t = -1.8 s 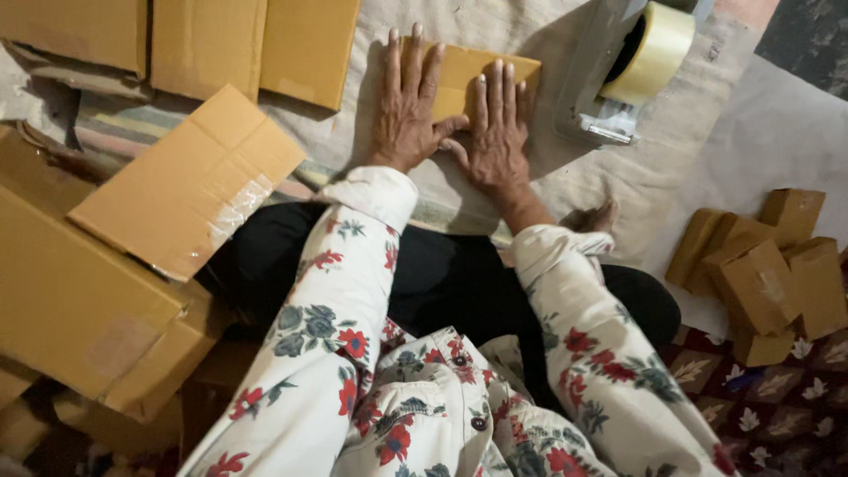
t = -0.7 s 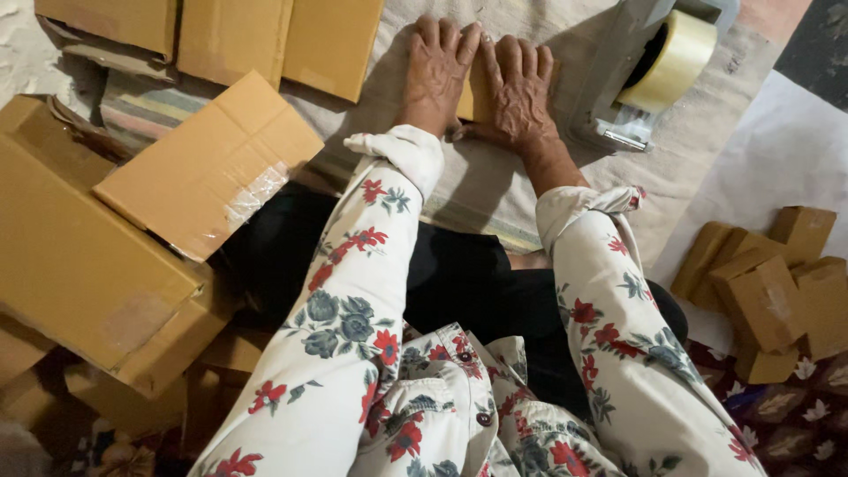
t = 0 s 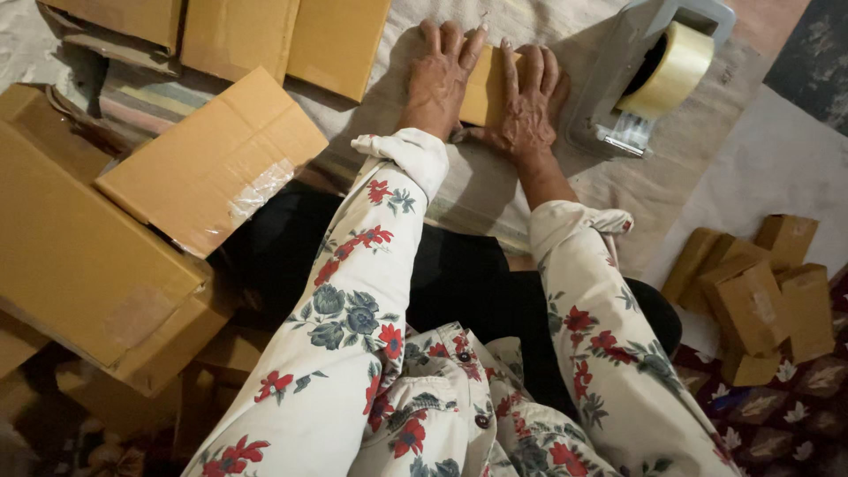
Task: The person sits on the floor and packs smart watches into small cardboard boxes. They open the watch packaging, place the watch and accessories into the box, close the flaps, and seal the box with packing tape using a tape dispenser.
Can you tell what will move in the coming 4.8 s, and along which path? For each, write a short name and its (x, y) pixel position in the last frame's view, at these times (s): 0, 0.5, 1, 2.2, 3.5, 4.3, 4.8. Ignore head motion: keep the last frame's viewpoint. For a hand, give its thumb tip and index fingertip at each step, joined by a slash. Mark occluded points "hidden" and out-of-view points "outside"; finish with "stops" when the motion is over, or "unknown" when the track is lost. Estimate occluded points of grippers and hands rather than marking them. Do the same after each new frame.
small brown cardboard box: (488, 87) (486, 89) (486, 87) outside (750, 213) stops
black watch box lid: hidden hidden hidden hidden outside (451, 116) (471, 119)
white watch box tray: hidden hidden hidden hidden outside (479, 118) (490, 110)
left hand: (455, 118)/(478, 21) (456, 127)/(480, 20) (457, 130)/(478, 24) (444, 188)/(441, 150) (438, 112)/(421, 94) (468, 112)/(447, 121) (487, 113)/(471, 107)
right hand: (453, 133)/(507, 43) (452, 134)/(506, 43) (453, 137)/(506, 43) (847, 254)/(822, 246) (568, 51)/(623, 2) (468, 149)/(494, 133) (489, 134)/(478, 112)

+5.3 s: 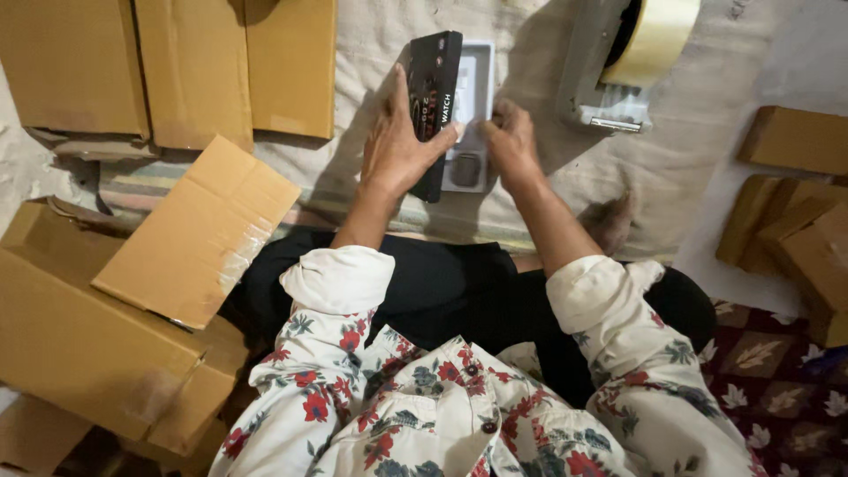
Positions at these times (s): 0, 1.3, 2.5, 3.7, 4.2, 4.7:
black watch box lid: (432, 113) (367, 95) stops
white watch box tray: (470, 117) (476, 75) (392, 62) (460, 103) (448, 106) (465, 94)
smart watch body: (465, 170) hidden (487, 51) (566, 150) (523, 146) (510, 109)
left hand: (458, 132)/(396, 66) (402, 67)/(409, 60) (351, 66)/(338, 62) (427, 114)/(413, 94) (422, 107)/(409, 95) (437, 107)/(449, 77)
right hand: (481, 114)/(480, 102) (489, 112)/(495, 90) (469, 63)/(487, 32) (643, 78)/(530, 45) (569, 74)/(504, 121) (597, 79)/(500, 70)

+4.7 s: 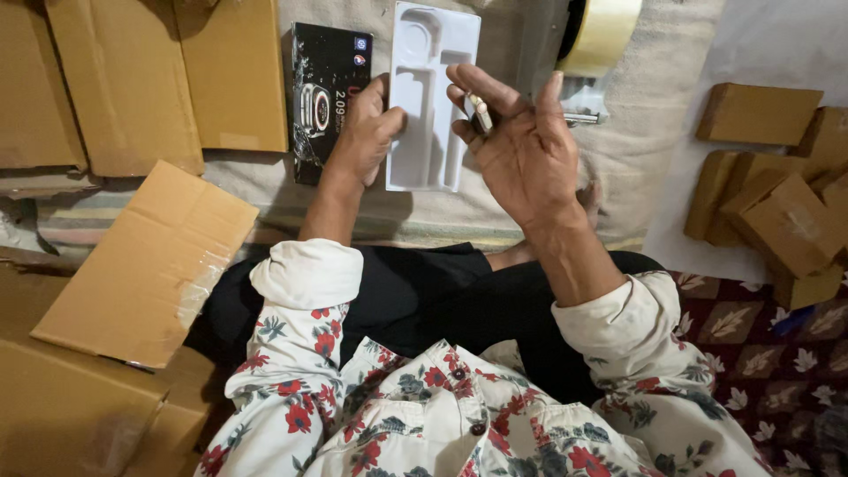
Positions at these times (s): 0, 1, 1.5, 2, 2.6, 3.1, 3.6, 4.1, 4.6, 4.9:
white watch box tray: (432, 98) (475, 155) (469, 146) (467, 150) (335, 94) (370, 91) (431, 93) (318, 74) (330, 82) (330, 84)
smart watch body: (478, 113) (468, 106) (445, 102) (465, 96) (287, 33) (335, 34) (397, 42) (237, 31) (259, 28) (260, 31)
white charging cable: (444, 107) (444, 107) (444, 107) (444, 107) (444, 107) (467, 76) (416, 114) (306, 83) (316, 89) (315, 92)
white paper leaflet: (411, 114) (411, 114) (411, 114) (411, 114) (411, 114) (411, 114) (411, 114) (411, 114) (411, 114) (411, 88)
left hand: (405, 114)/(415, 83) (453, 159)/(458, 117) (444, 151)/(453, 110) (445, 156)/(459, 117) (304, 74)/(291, 46) (344, 79)/(338, 47) (398, 82)/(399, 61) (283, 51)/(246, 24) (293, 53)/(265, 32) (292, 56)/(266, 36)
right hand: (562, 77)/(464, 74) (500, 103)/(472, 97) (462, 129)/(479, 76) (457, 115)/(522, 36) (451, 122)/(478, 111) (472, 108)/(474, 108) (430, 134)/(432, 126) (450, 101)/(467, 98) (414, 120)/(443, 102) (411, 109)/(429, 94)

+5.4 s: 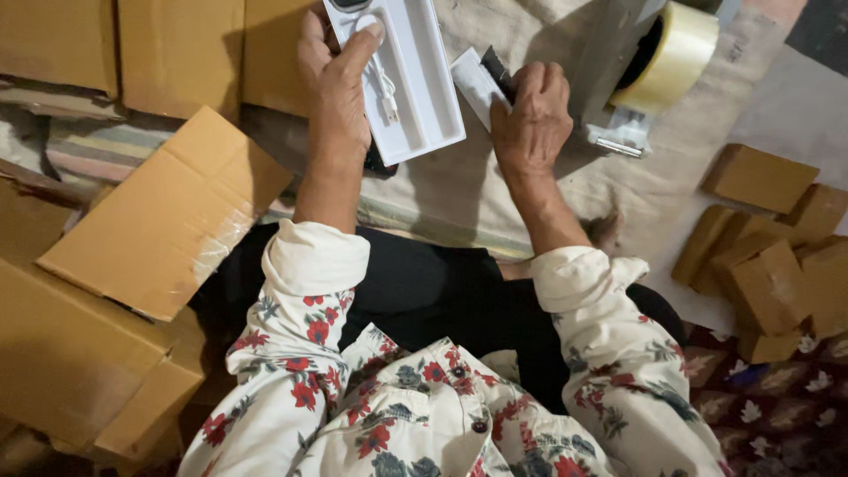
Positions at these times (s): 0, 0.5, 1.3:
smart watch body: (348, 3) (354, 13) (373, 15)
white charging cable: (382, 74) (381, 83) (390, 91)
black ribbed watch strap: (501, 77) (485, 84) (501, 80)
left hand: (371, 33)/(348, 7) (378, 35)/(358, 9) (388, 50)/(373, 22)
right hand: (492, 107)/(514, 96) (501, 97)/(510, 84) (515, 86)/(526, 72)

